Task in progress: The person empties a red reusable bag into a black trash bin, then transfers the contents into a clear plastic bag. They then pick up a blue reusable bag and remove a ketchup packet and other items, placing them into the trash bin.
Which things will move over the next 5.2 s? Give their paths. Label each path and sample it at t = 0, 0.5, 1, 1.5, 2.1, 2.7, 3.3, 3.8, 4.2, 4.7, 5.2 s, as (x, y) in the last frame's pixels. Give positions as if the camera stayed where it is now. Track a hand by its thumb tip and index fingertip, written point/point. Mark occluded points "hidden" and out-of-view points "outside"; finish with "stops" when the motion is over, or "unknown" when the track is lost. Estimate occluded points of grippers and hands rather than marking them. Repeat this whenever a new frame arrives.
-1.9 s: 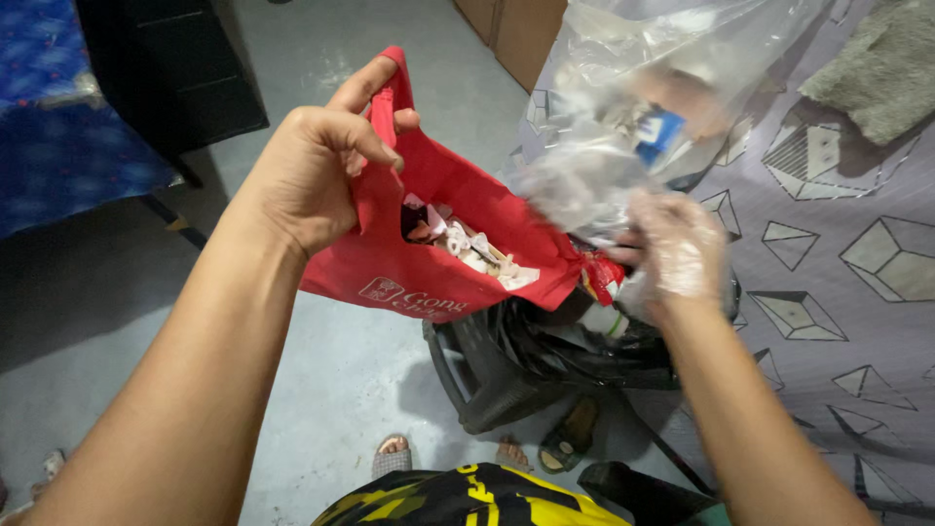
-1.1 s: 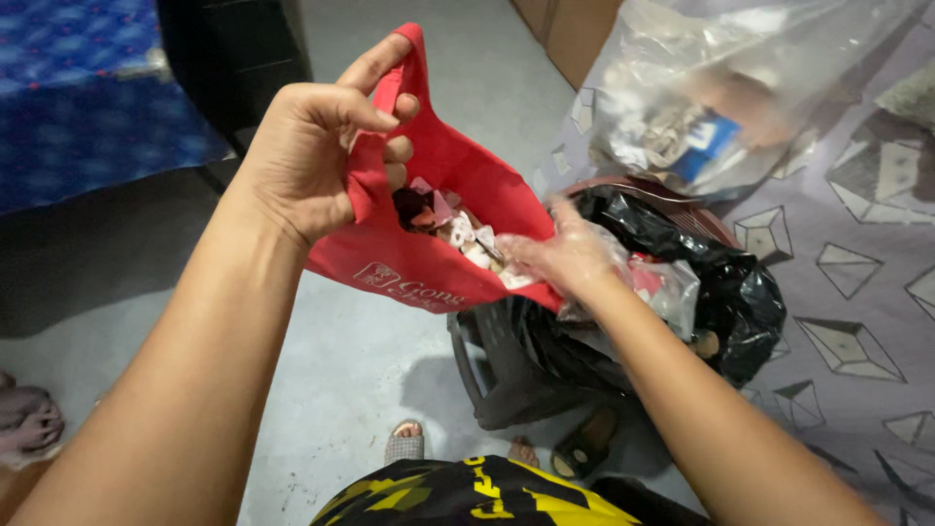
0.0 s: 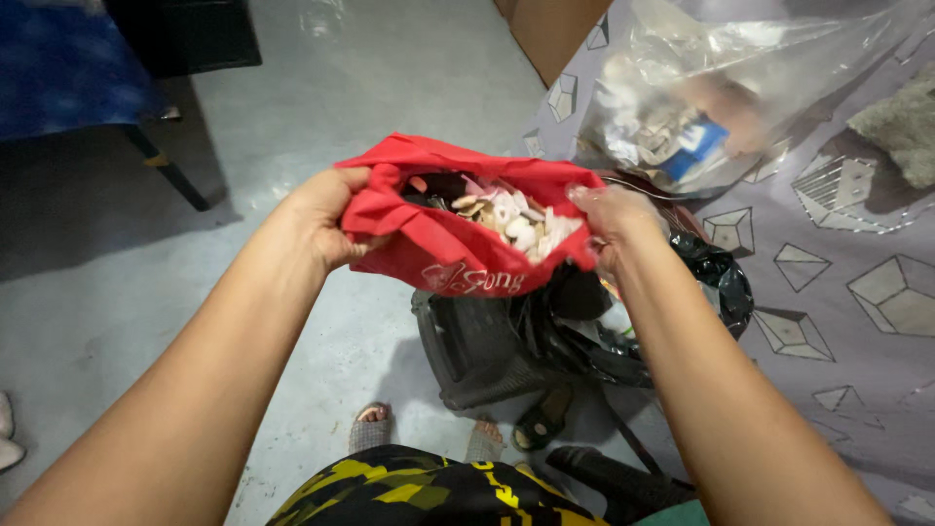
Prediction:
red reusable bag: (467, 222) (452, 208) (506, 170) (588, 199) (583, 190) (570, 171) (583, 221) (612, 227) (611, 226) (611, 220) (607, 200)
white and orange spouted pouch: hidden (409, 206) (409, 206) hidden hidden hidden (631, 189) (732, 307) (678, 315) (675, 298) (655, 280)
left hand: (389, 165)/(408, 168) (349, 130)/(407, 153) (392, 111)/(448, 111) (534, 206)/(481, 124) (523, 190)/(493, 157) (510, 217)/(459, 164) (536, 219)/(489, 154) (546, 240)/(502, 167) (541, 242)/(502, 170) (535, 234)/(498, 164) (573, 170)/(531, 145)
right hand: (568, 186)/(568, 196) (535, 189)/(553, 149) (622, 192)/(619, 178) (674, 217)/(673, 214) (587, 196)/(583, 175) (537, 229)/(537, 196) (666, 214)/(669, 208) (760, 326)/(745, 318) (704, 320)/(695, 316) (680, 303)/(706, 309) (574, 217)/(566, 201)

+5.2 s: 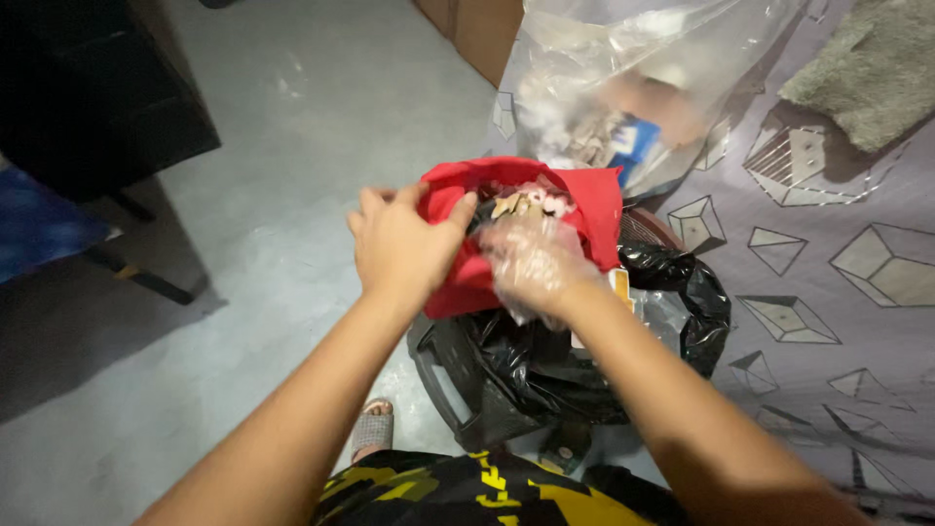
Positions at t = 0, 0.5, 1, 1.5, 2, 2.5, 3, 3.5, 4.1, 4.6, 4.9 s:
red reusable bag: (514, 231) (487, 236) (469, 239) (481, 249) (475, 260) (495, 253) (510, 248) (509, 247) (489, 236) (482, 252) (484, 240)
clear plastic bag with red and blue print: hidden hidden (392, 222) (375, 202) (416, 156) (635, 182) (657, 304) (627, 318) (520, 267) stops
left hand: (468, 211)/(423, 193) (417, 218)/(427, 165) (387, 228)/(389, 159) (412, 238)/(424, 168) (429, 237)/(440, 173) (436, 236)/(437, 168) (438, 236)/(437, 165) (455, 228)/(433, 158) (438, 213)/(428, 167) (469, 213)/(495, 163) (502, 151)/(496, 151)
right hand: (486, 255)/(477, 239) (474, 258)/(460, 259) (476, 284)/(473, 268) (442, 247)/(450, 217) (540, 191)/(539, 170) (717, 233)/(700, 241) (662, 341)/(652, 367) (572, 349)/(583, 315) (517, 215)/(600, 154) (570, 223)/(593, 177) (563, 189)/(571, 123)

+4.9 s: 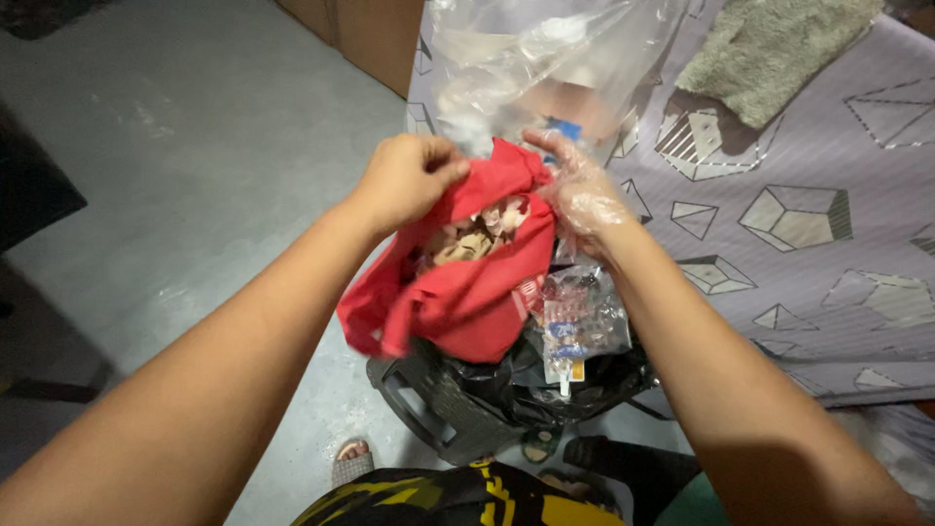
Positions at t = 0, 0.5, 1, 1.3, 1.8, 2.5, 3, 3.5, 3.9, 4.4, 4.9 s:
red reusable bag: (460, 260) (446, 249) (444, 262) (461, 245) (459, 245) (466, 251) (465, 258) (468, 261) (469, 257) (473, 261) (485, 257)
crumpled white tissue: hidden (422, 236) (422, 236) (422, 236) (422, 236) (442, 249) (453, 256) (458, 228) (492, 236) (483, 224) (600, 206)
left hand: (463, 171)/(455, 170) (361, 104)/(371, 142) (400, 242)/(363, 179) (384, 171)/(389, 176) (365, 167)/(374, 179) (377, 194)/(370, 189) (402, 189)/(391, 204) (400, 192)/(394, 200) (401, 190)/(396, 202) (399, 196)/(396, 199) (396, 172)/(378, 178)
right hand: (528, 199)/(523, 133) (532, 188)/(521, 172) (534, 178)/(521, 165) (552, 173)/(539, 127) (478, 284)/(454, 268) (475, 272)/(477, 251) (519, 246)/(500, 253) (504, 238)/(501, 225) (519, 260)/(502, 228) (521, 231)/(517, 213) (605, 219)/(597, 212)

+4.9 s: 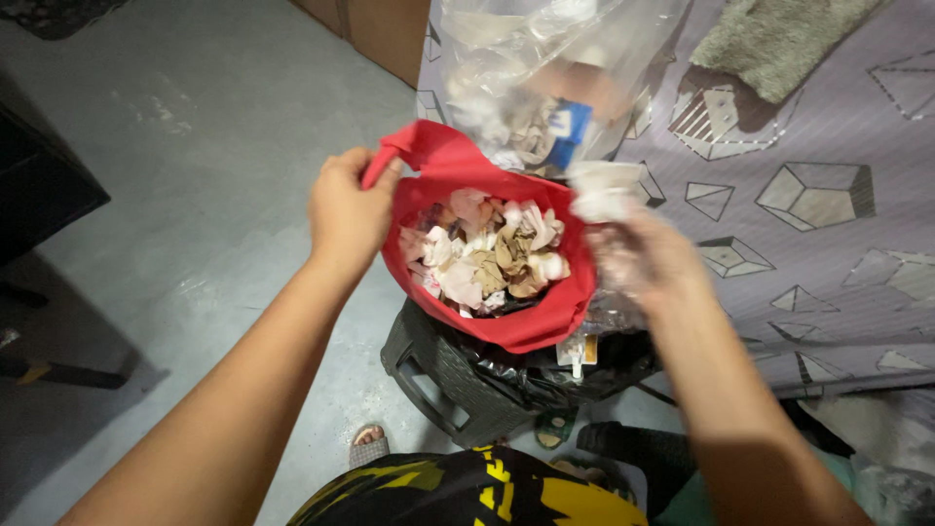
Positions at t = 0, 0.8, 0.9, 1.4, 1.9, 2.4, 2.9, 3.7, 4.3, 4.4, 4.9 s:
crumpled white tissue: (606, 190) (581, 341) (579, 358) stops
small red and blue striped wrapper: (429, 225) (429, 225) (429, 225) (429, 225) (429, 225) (458, 210) (495, 190) (608, 304) (626, 319) (624, 313) (631, 318)
left hand: (396, 160)/(379, 167) (390, 153)/(383, 166) (397, 158)/(383, 169) (407, 205)/(395, 172) (380, 168)/(374, 179) (403, 178)/(397, 184) (398, 184)/(388, 191) (412, 236)/(413, 199) (401, 255)/(402, 199) stops
right hand: (614, 204)/(605, 197) (588, 325)/(587, 318) (591, 305)/(588, 300) (456, 223)/(449, 219) (503, 255)/(485, 252) (425, 221)/(447, 212) (512, 210)/(525, 165) (612, 297)/(611, 288) (617, 301)/(629, 294) (604, 340)/(631, 297) (601, 318)/(602, 297)

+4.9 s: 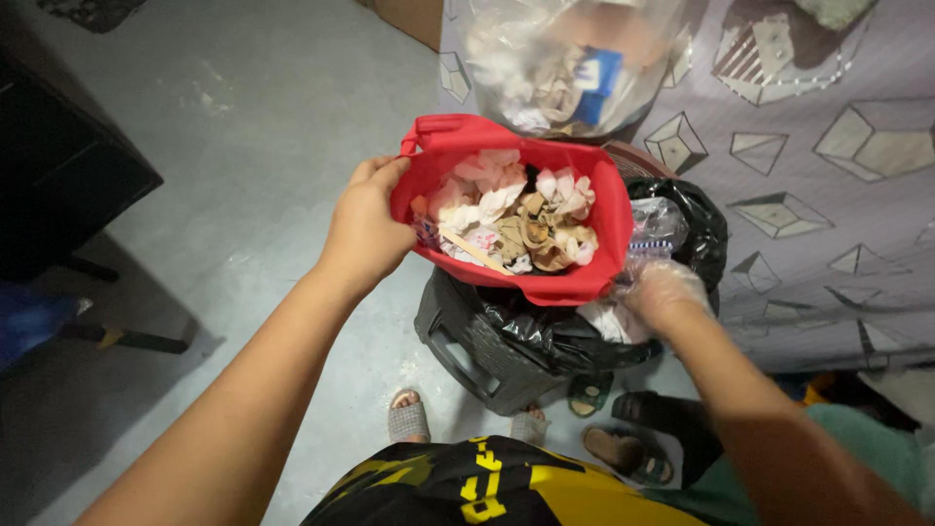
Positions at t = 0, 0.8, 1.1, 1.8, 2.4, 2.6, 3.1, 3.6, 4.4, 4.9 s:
red reusable bag: (514, 210) (489, 213) (490, 211) (484, 217) (498, 216) (500, 205) (499, 215) (520, 210) (504, 213) (503, 218)
flat white sachet: hidden hidden hidden hidden hidden hidden (559, 151) (678, 246) (621, 291) (621, 291)
left hand: (405, 222)/(407, 159) (378, 209)/(382, 153) (385, 206)/(385, 148) (386, 201)/(390, 146) (411, 208)/(408, 138) (432, 224)/(414, 142) (402, 195)/(407, 133) (413, 202)/(424, 146) (406, 197)/(407, 124) (434, 219)/(428, 136)
right hand: (623, 285)/(626, 263) (473, 233)/(469, 233) (486, 237)/(486, 233) (526, 217)/(499, 202) (457, 206)/(474, 181) (457, 190)/(470, 184) (618, 175)/(629, 174) (706, 250)/(712, 237) (451, 261)/(449, 245) (459, 233)/(461, 215)

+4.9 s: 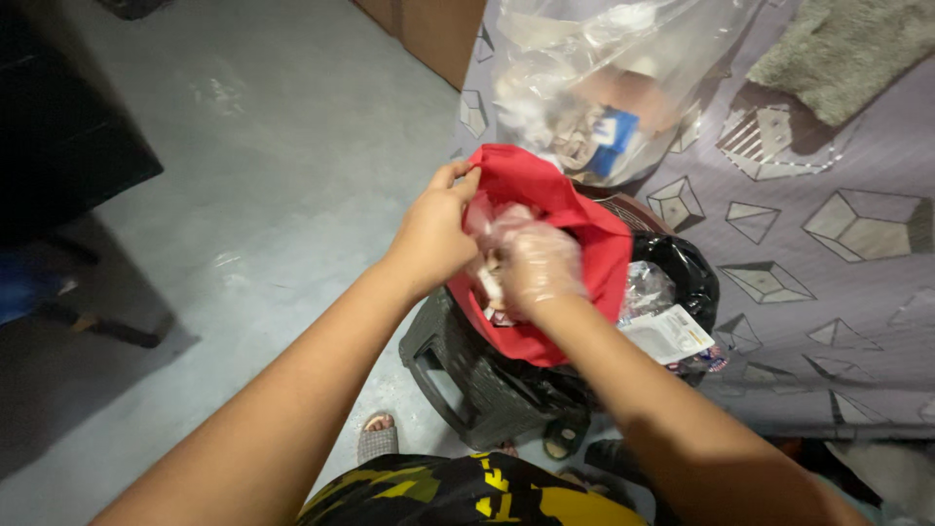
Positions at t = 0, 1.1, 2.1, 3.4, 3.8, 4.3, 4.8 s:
red reusable bag: (538, 251) (510, 259) (524, 250) (532, 256) (536, 257) (543, 261) (523, 259)
small black cloth: hidden hidden hidden hidden (571, 251) (548, 275) (552, 303)
left hand: (472, 244)/(477, 167) (459, 237)/(452, 171) (440, 234)/(446, 163) (450, 255)/(462, 180) (453, 257)/(472, 180) (455, 263)/(464, 185) (443, 247)/(450, 172)
right hand: (490, 260)/(492, 243) (467, 273)/(449, 230) (522, 286)/(529, 269) (556, 310)/(559, 297) (590, 244)/(571, 244) (547, 288)/(548, 263) (574, 272)/(568, 255)

